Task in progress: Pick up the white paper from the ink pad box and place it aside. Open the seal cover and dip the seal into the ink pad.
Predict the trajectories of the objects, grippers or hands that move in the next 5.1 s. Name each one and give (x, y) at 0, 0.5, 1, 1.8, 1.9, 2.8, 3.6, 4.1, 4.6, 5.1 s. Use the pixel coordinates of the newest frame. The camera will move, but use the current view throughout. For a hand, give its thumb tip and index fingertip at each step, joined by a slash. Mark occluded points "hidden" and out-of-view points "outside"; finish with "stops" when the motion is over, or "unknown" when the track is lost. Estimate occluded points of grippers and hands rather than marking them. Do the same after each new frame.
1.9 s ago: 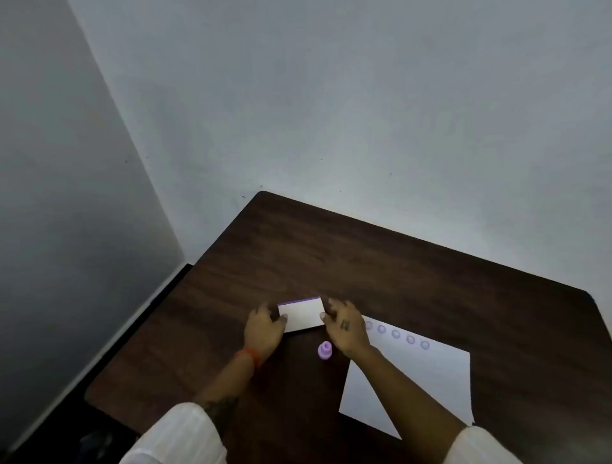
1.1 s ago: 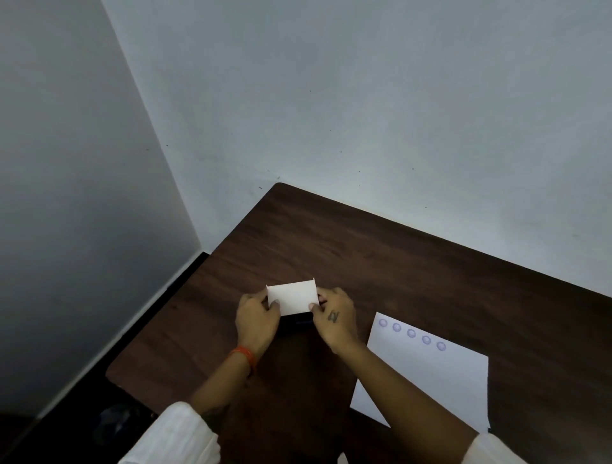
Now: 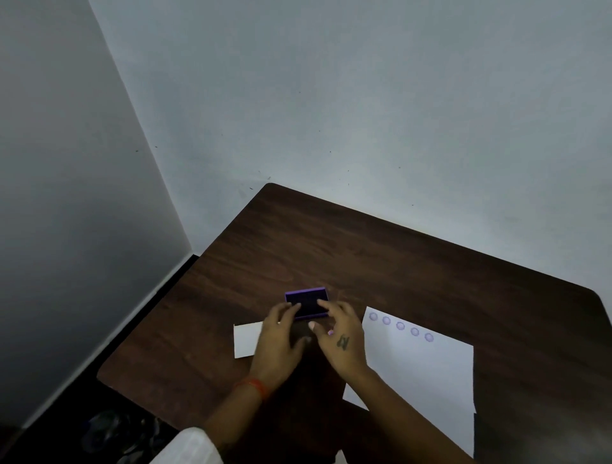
small lilac seal stamp: (331, 333) (333, 335) (341, 330) (345, 328) (348, 325) (358, 314) (304, 298) (295, 305) (297, 301) (295, 295)
round lilac seal cover: hidden hidden (331, 334) (334, 330) (331, 330) (323, 349) stops
left hand: (307, 336)/(299, 300) (328, 341)/(333, 329) (336, 339)/(336, 328) (337, 339)/(336, 323) (336, 340)/(335, 326) (324, 356)/(328, 338) (298, 319)/(285, 282) stops
right hand: (311, 322)/(318, 298) (326, 332)/(326, 330) (335, 326)/(337, 323) (341, 325)/(336, 323) (347, 326)/(340, 320) (361, 320)/(356, 309) (303, 298)/(302, 294) (300, 313)/(293, 295) (302, 301)/(297, 299) (299, 299)/(297, 293)

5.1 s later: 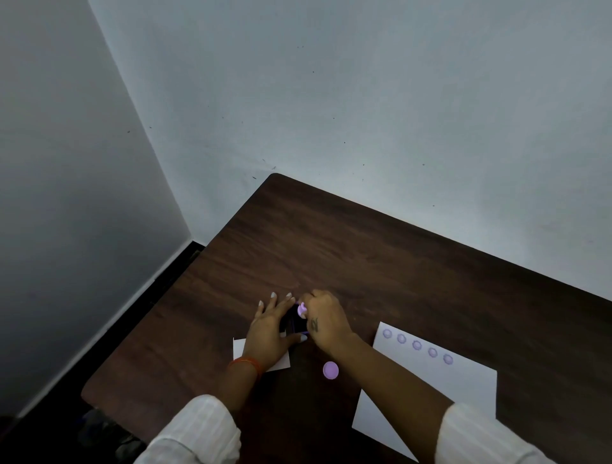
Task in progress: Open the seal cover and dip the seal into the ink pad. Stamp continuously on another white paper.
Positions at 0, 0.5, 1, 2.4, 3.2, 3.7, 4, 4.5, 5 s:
small lilac seal stamp: (302, 309) (304, 308) (313, 314) (322, 317) (322, 309) (348, 303) (429, 350) (510, 404) (499, 382)
left hand: (304, 331)/(294, 293) (304, 331)/(294, 293) (305, 331)/(293, 292) (304, 332)/(293, 292) (304, 332)/(294, 292) (305, 332)/(294, 292) (307, 336)/(290, 292) (425, 379)/(422, 331) (445, 389)/(444, 340)
right hand: (306, 311)/(304, 304) (307, 303)/(306, 304) (314, 310)/(313, 306) (325, 312)/(323, 318) (326, 311)/(321, 301) (346, 305)/(345, 297) (431, 358)/(417, 346) (513, 415)/(498, 398) (496, 381)/(496, 377)

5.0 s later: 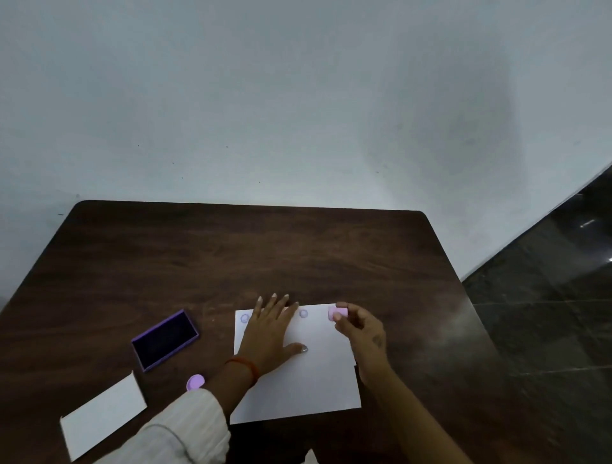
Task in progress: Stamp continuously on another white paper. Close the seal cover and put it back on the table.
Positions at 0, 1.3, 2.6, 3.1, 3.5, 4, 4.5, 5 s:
small lilac seal stamp: (338, 313) (314, 312) (326, 344) (298, 367) (260, 368) (218, 378) (220, 375) (221, 372)
round lilac seal cover: (195, 382) (195, 382) hidden (197, 385) (204, 381) (210, 380) stops
left hand: (308, 339)/(298, 298) (307, 340)/(295, 299) (247, 364)/(227, 316) (202, 394)/(195, 376) (214, 379)/(209, 367) (217, 387)/(213, 361) (218, 379)/(214, 360) (214, 381)/(214, 363)
right hand: (334, 313)/(336, 309) (312, 316)/(311, 303) (326, 345)/(315, 343) (301, 368)/(289, 367) (258, 367)/(254, 357) (209, 374)/(209, 370) (211, 373)/(217, 356) (210, 369)/(220, 369)

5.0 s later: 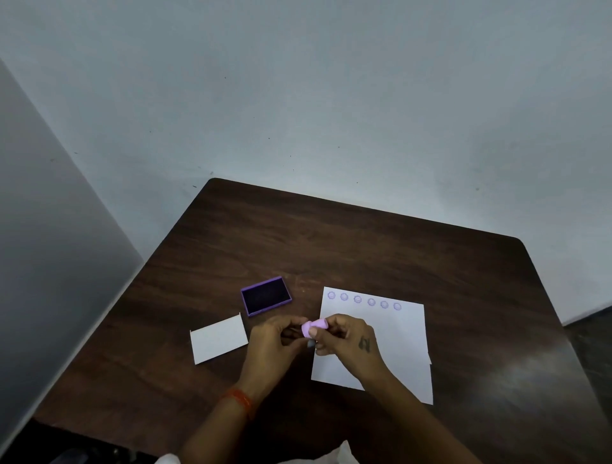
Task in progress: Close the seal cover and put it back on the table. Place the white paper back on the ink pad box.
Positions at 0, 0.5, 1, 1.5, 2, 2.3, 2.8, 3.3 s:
small white paper card: (219, 339) (219, 339) (219, 339) (219, 339) (223, 331) (250, 296) (272, 296) (268, 299)
small lilac seal stamp: (318, 326) (308, 315) (297, 318) (297, 318) (297, 318) hidden hidden hidden
round lilac seal cover: (307, 329) (299, 319) (296, 323) (296, 324) (296, 324) hidden hidden hidden
left hand: (311, 333)/(313, 319) (298, 335)/(292, 305) (285, 337)/(275, 308) (214, 327)/(186, 307) (220, 332)/(191, 325) (243, 303)/(219, 290) (265, 304)/(244, 289) (261, 312)/(243, 296)
right hand: (309, 322)/(314, 326) (300, 315)/(302, 315) (289, 316)/(296, 314) (232, 322)/(243, 308) (236, 331)/(243, 312) (266, 293)/(270, 282) (284, 293)/(289, 286) (282, 294)/(287, 285)

